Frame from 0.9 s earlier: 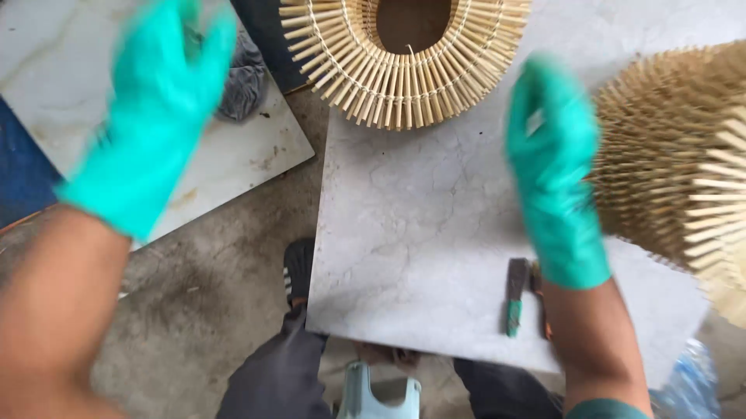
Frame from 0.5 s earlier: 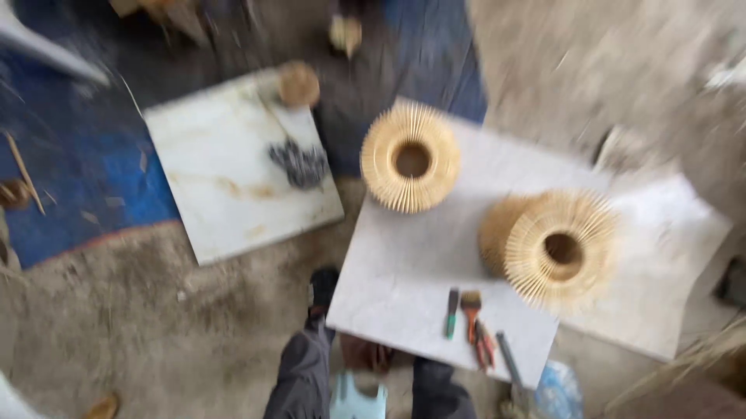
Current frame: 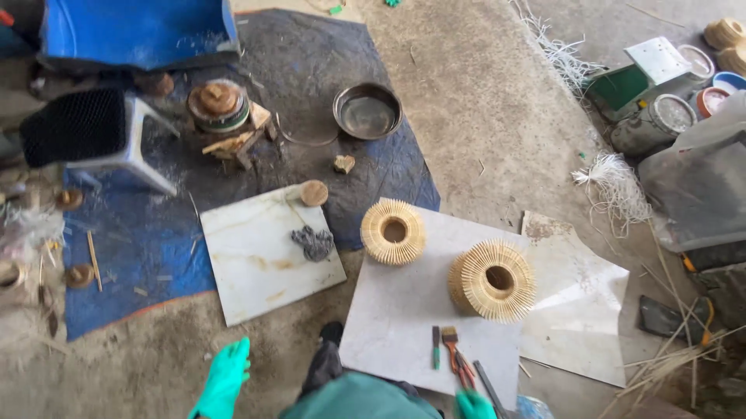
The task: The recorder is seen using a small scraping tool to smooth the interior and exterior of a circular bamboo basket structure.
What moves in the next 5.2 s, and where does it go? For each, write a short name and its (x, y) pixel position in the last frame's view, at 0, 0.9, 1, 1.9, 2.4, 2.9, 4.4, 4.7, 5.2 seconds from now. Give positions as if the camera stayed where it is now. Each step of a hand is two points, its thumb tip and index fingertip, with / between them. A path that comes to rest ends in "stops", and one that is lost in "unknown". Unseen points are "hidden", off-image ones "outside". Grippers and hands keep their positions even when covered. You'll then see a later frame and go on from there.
left hand: (246, 343)/(244, 348) (201, 370)/(204, 378) (172, 333)/(176, 338) (283, 89)/(281, 87) (332, 80)/(327, 88) outside outside outside outside
right hand: (457, 382)/(457, 383) (432, 387)/(431, 393) (416, 348)/(421, 341) (400, 263)/(398, 268) (494, 121)/(492, 127) (518, 100)/(512, 104) (663, 2)/(657, 6) outside outside

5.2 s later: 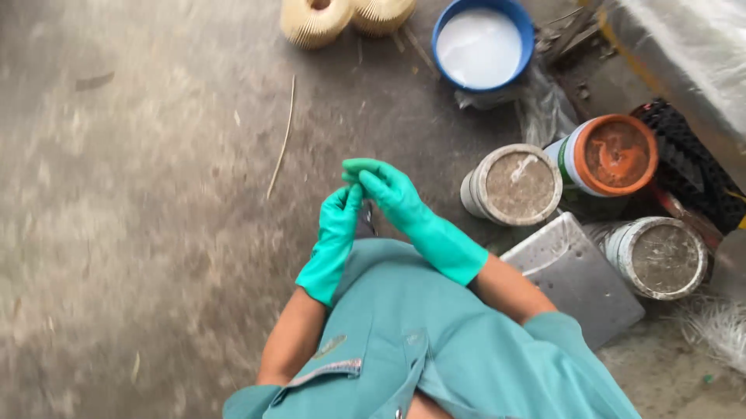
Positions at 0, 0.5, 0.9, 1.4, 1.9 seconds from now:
left hand: (360, 192)/(368, 194) (403, 93)/(418, 97) (457, 142)/(458, 158) (542, 232)/(534, 250) (588, 269)/(574, 277)
right hand: (367, 178)/(353, 167) (419, 100)/(419, 84) (469, 159)/(472, 136) (551, 301)/(557, 267) (613, 312)/(627, 292)

